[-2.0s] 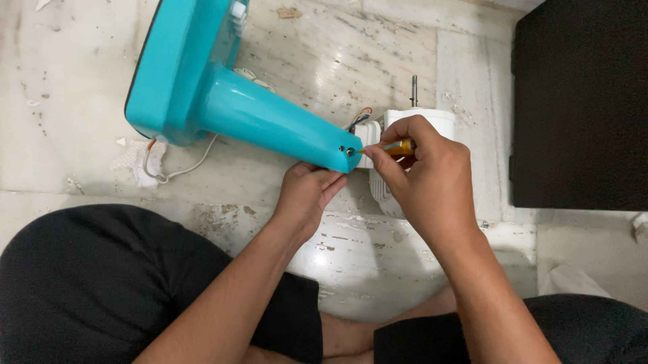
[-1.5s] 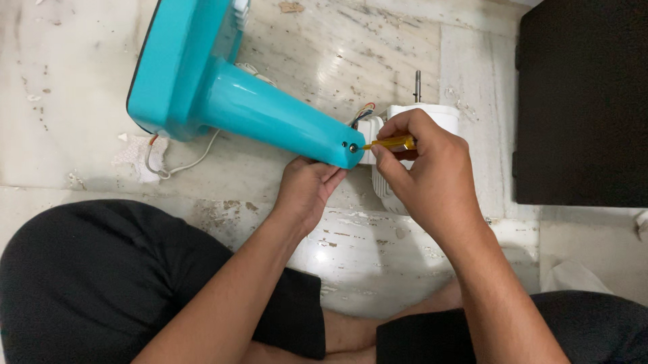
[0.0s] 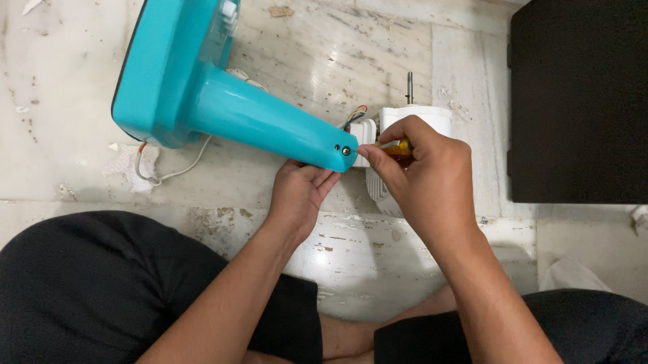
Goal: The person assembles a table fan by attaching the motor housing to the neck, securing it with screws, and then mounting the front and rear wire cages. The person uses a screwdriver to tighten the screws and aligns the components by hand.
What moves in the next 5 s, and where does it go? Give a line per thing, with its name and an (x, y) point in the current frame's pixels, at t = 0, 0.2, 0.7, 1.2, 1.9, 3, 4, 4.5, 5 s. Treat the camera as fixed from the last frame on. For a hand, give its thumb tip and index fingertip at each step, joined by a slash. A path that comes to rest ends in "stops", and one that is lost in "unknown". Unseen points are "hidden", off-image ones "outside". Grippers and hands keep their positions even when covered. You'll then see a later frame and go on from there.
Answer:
yellow-handled screwdriver: (393, 148) (391, 146) (387, 150) (385, 151) stops
right hand: (363, 150)/(384, 145) (373, 143)/(382, 139) (378, 159)/(379, 145) (375, 161)/(376, 145) (377, 158)/(377, 135) (375, 159)/(377, 140) (371, 166)/(372, 139) (368, 165)/(372, 141) (367, 159)/(377, 143)

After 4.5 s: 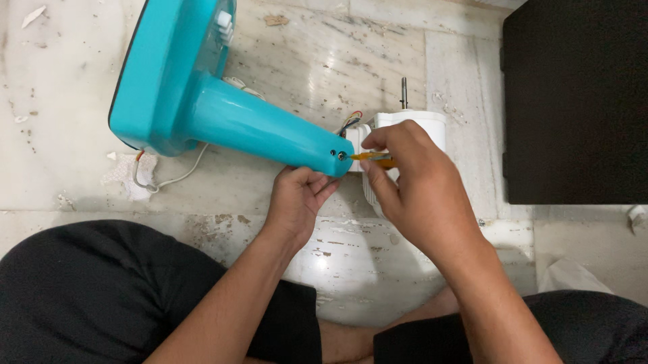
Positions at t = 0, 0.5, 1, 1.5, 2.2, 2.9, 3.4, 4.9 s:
right hand: (365, 170)/(369, 147) (364, 165)/(373, 149) (364, 161)/(375, 151) (372, 166)/(372, 147) (372, 169)/(369, 147) (378, 167)/(377, 150) (379, 164)/(384, 136) (382, 164)/(384, 147)

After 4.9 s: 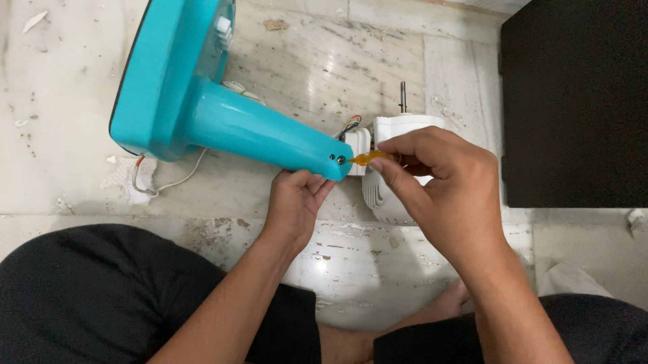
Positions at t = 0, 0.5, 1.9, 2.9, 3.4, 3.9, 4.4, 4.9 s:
left hand: (317, 172)/(323, 159) (317, 172)/(322, 158) (318, 171)/(321, 157) (315, 172)/(320, 156) (315, 173)/(320, 157) (316, 169)/(320, 155) (321, 154)/(320, 148) (321, 155)/(319, 147)

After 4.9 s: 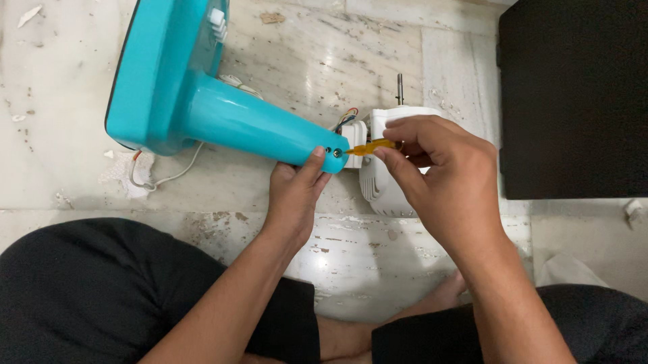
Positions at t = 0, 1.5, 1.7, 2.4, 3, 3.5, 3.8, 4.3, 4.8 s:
yellow-handled screwdriver: (373, 148) (364, 154) (363, 154) (360, 155) (370, 158) (355, 155) (366, 156) (356, 157) (358, 151)
right hand: (382, 151)/(387, 133) (364, 164)/(360, 136) (366, 163)/(358, 139) (358, 167)/(352, 145) (348, 161)/(367, 150) (367, 161)/(363, 149) (367, 160)/(369, 149) (360, 168)/(353, 149) (348, 157)/(356, 138)

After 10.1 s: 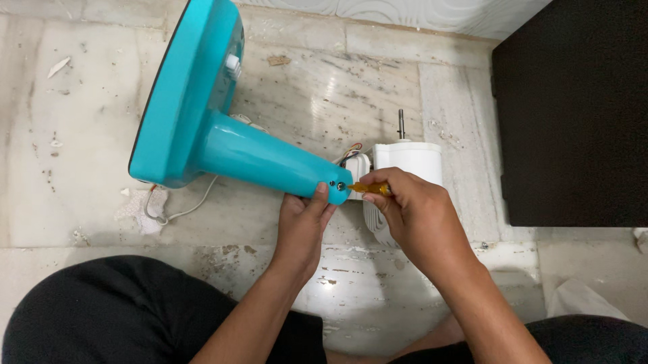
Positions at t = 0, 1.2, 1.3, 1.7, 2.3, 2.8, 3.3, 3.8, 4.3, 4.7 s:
yellow-handled screwdriver: (372, 188) (367, 192) (367, 192) (373, 188) (348, 239) outside outside outside (265, 299) (402, 199)
small white plastic piece: hidden hidden hidden hidden outside outside outside outside (243, 214) (371, 159)
left hand: (323, 183)/(323, 175) (320, 183)/(327, 178) (321, 183)/(326, 177) (322, 183)/(327, 177) (254, 234)/(242, 216) outside outside outside (186, 329)/(164, 309) (356, 219)/(352, 174)
right hand: (365, 197)/(367, 182) (350, 189)/(370, 191) (349, 188)/(369, 192) (352, 182)/(372, 190) (325, 238)/(315, 215) outside outside outside (192, 313)/(205, 240) (362, 190)/(370, 156)

